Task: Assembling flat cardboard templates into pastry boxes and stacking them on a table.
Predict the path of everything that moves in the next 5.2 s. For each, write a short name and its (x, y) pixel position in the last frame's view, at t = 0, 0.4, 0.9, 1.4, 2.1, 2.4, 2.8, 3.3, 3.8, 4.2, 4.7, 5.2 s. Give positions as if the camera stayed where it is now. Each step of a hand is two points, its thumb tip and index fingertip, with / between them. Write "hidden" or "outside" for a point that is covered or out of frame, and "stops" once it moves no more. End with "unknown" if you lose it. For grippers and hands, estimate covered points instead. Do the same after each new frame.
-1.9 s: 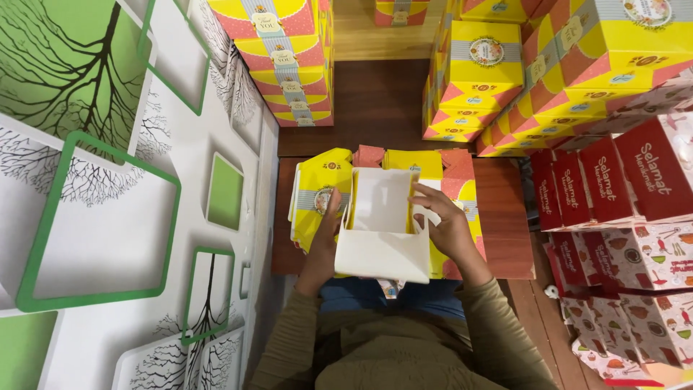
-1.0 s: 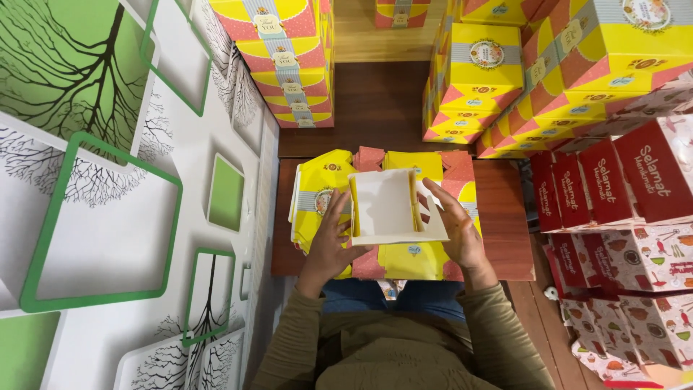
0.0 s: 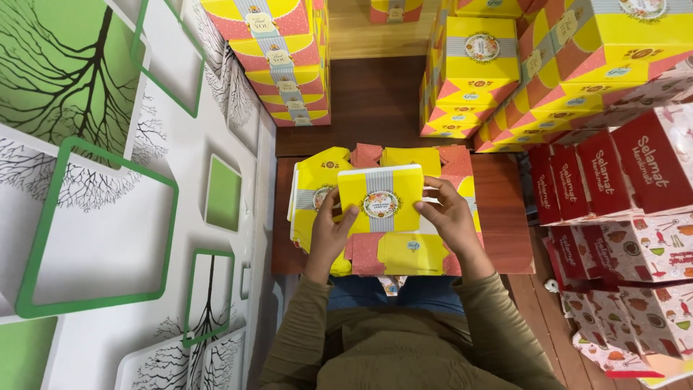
yellow and pink pastry box: (381, 200) (382, 200) (382, 197) (382, 199) (390, 199) (389, 199) (388, 202) (387, 204) (387, 203) (387, 203) (385, 203) (395, 193)
left hand: (359, 205)/(345, 187) (345, 208)/(346, 191) (346, 206)/(355, 201) (345, 206)/(338, 188) (370, 228)/(336, 177) (355, 214)/(338, 175) (355, 207)/(342, 178) (358, 210)/(342, 178) (356, 205)/(341, 174) (353, 202)/(351, 173) (357, 201)/(353, 176) (328, 180)/(340, 154)
right hand: (414, 207)/(420, 180) (416, 210)/(417, 183) (413, 202)/(410, 182) (415, 204)/(412, 184) (434, 214)/(431, 169) (438, 200)/(427, 171) (431, 199)/(426, 172) (426, 199)/(421, 168) (427, 196)/(423, 169) (429, 192)/(422, 170) (427, 194)/(424, 173) (424, 206)/(435, 176)

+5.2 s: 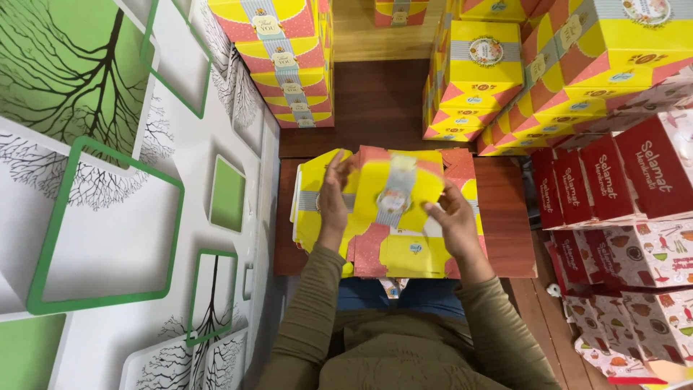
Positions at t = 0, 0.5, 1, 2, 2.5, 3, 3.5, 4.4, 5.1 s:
yellow and pink pastry box: (396, 193) (502, 53) (505, 41) (506, 37) (505, 36) (505, 36) (481, 39) (382, 34) (398, 30)
stack of yellow and pink pastry boxes: (469, 92) (469, 92) (469, 92) (469, 92) (469, 92) (469, 92) (448, 93) (364, 97) (380, 96)
left hand: (330, 179)/(342, 154) (359, 183)/(348, 166) (357, 185)/(348, 168) (357, 184)/(348, 168) (358, 185)/(350, 168) (420, 155)/(410, 129) (426, 143)/(417, 124) (357, 137)/(340, 118) (370, 134)/(351, 116)
right hand: (426, 206)/(437, 177) (533, 87)/(504, 93) (529, 53)/(504, 66) (528, 48)/(505, 66) (480, 128)/(498, 122) (458, 137)/(479, 124) (450, 139)/(467, 131) (385, 137)/(395, 123) (397, 134)/(408, 121)

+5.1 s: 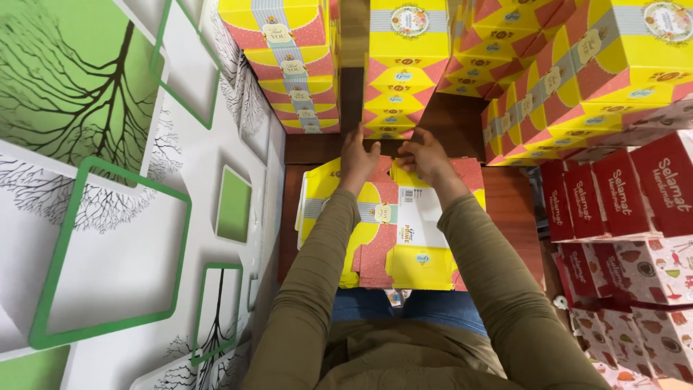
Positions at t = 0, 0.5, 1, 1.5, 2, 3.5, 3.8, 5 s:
yellow and pink pastry box: (408, 38) (440, 33) (446, 34) (449, 35) (452, 39) (496, 53) stops
stack of yellow and pink pastry boxes: (394, 110) (422, 107) (426, 108) (428, 108) (430, 113) (463, 124) stops
left hand: (377, 142)/(358, 123) (401, 141)/(383, 120) (408, 145)/(389, 122) (411, 146)/(391, 122) (409, 151)/(396, 132) (420, 166)/(409, 138) (352, 192)/(338, 168) (322, 225)/(311, 219)
right hand: (404, 142)/(415, 129) (429, 140)/(442, 126) (433, 143)/(445, 128) (436, 145)/(447, 128) (442, 146)/(449, 135) (475, 173)/(484, 152) (479, 215)/(483, 198) (433, 233)/(435, 211)

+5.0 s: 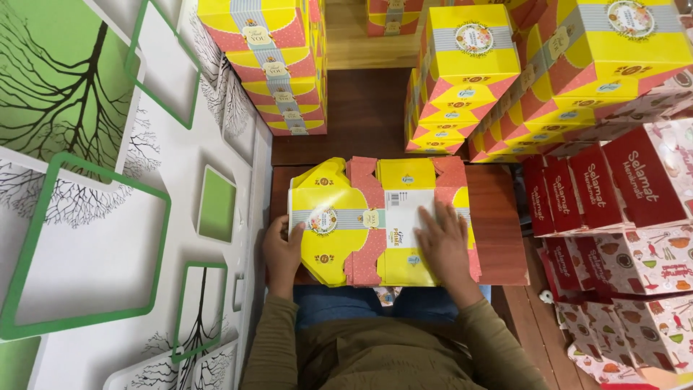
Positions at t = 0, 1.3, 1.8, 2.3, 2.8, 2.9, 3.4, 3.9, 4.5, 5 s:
flat cardboard box template: (382, 220) (391, 209) (381, 218) stops
left hand: (306, 223)/(296, 217) (275, 221)/(267, 218) (291, 218)/(285, 219) (288, 254)/(293, 211) (346, 288)/(353, 230) (349, 286)/(354, 229) (356, 280)/(353, 227) (354, 241)/(342, 212) (367, 222)/(348, 210) (374, 221)/(369, 202)
right hand: (417, 229)/(419, 208) (501, 225)/(509, 212) (462, 233)/(473, 232) (459, 260)/(450, 238) (423, 299)/(409, 249) (414, 298)/(400, 249) (409, 290)/(394, 243) (408, 268)/(396, 233) (406, 243)/(400, 221) (404, 242)/(402, 221)

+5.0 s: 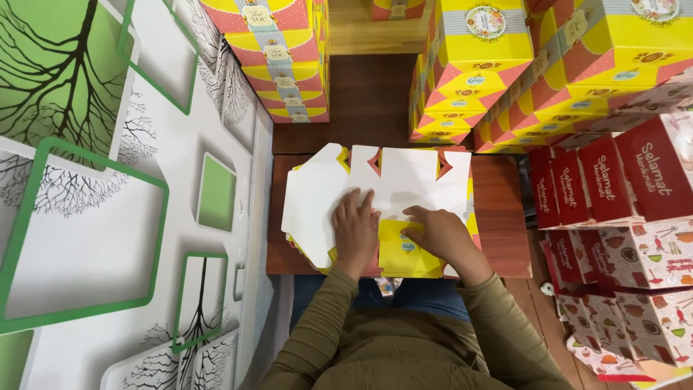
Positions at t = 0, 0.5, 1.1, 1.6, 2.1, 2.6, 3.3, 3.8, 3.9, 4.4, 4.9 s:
right hand: (408, 233)/(406, 212) (408, 234)/(409, 209) (404, 237)/(401, 210) (396, 269)/(399, 235) (442, 282)/(422, 243) (445, 241)/(440, 212) (409, 199)/(424, 169) (428, 187)/(476, 158) (434, 185)/(485, 160) (451, 198)/(453, 195) (413, 208)/(428, 181)

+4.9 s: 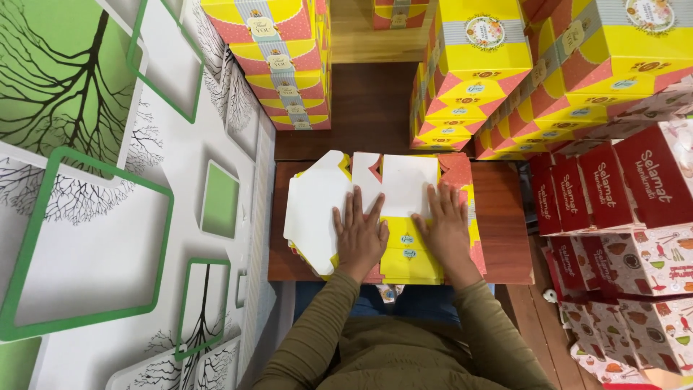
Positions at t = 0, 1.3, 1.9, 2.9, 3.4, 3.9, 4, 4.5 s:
left hand: (386, 222)/(384, 195) (386, 221)/(374, 190) (386, 222)/(388, 197) (384, 224)/(362, 192) (391, 225)/(352, 194) (391, 230)/(358, 194) (388, 235)/(362, 196) (374, 266)/(375, 239)
right hand: (414, 214)/(429, 187) (428, 191)/(424, 200) (400, 208)/(399, 196) (371, 195)/(378, 175) (369, 200)/(369, 189) (364, 216)/(361, 205) (363, 217)/(362, 208) (359, 214)/(352, 196)

